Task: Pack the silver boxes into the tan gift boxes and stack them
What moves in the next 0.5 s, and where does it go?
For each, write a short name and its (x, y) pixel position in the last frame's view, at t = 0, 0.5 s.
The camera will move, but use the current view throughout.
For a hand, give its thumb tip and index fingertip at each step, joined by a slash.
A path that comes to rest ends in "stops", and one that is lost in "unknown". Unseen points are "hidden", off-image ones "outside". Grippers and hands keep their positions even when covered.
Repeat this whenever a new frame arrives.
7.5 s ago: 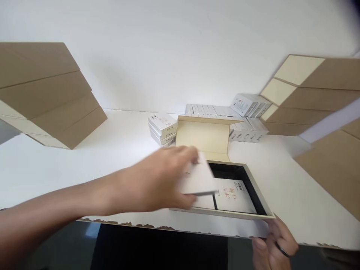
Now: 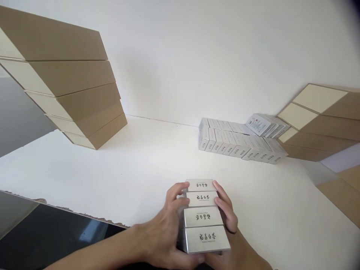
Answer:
left hand: (199, 265)/(195, 199) outside/(196, 178)
right hand: (197, 244)/(217, 197) (206, 213)/(209, 179)

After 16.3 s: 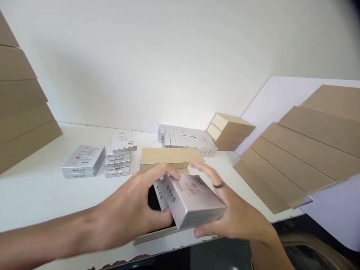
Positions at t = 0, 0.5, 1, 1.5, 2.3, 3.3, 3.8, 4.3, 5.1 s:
tan gift box: (163, 187) (163, 187) (163, 187) (163, 187) (163, 187) (163, 187) (163, 187) (159, 200) (172, 201)
silver box: (194, 200) (185, 200) (189, 198) (182, 191) (206, 192) (208, 193) (181, 204) (163, 212) (163, 213)
silver box: (163, 195) (171, 209) (165, 204) (154, 195) (161, 208) (165, 216) (148, 218) hidden hidden
left hand: (173, 208)/(175, 180) (170, 214)/(180, 183) (172, 220)/(171, 183) (164, 216)/(157, 176) (174, 183)/(151, 197) (166, 247)/(163, 209) (144, 263)/(144, 209) (139, 253)/(146, 185) (124, 259)/(138, 187)
right hand: (191, 234)/(193, 164) (188, 230)/(181, 178) (190, 224)/(185, 181) (180, 210)/(184, 172) (198, 207)/(210, 177) (203, 207)/(213, 179) (183, 220)/(182, 182) (172, 240)/(176, 179) (171, 237)/(173, 182)

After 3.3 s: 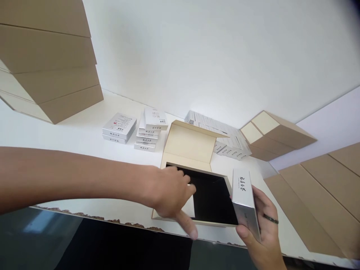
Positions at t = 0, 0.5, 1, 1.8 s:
silver box: (245, 201) (207, 200) (184, 199) (182, 199)
silver box: (187, 204) (172, 200) hidden hidden
left hand: (187, 236)/(185, 196) (165, 240)/(169, 190) (160, 229)/(173, 167) (147, 228)/(165, 167)
right hand: (237, 214)/(252, 187) (207, 216)/(210, 177) (191, 229)/(202, 171) (189, 226)/(196, 173)

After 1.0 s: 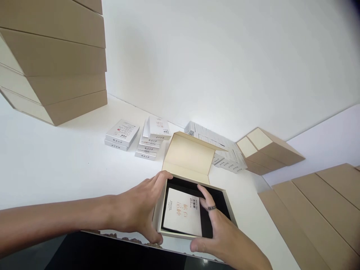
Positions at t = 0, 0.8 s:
left hand: (160, 245)/(175, 179) (148, 244)/(168, 178)

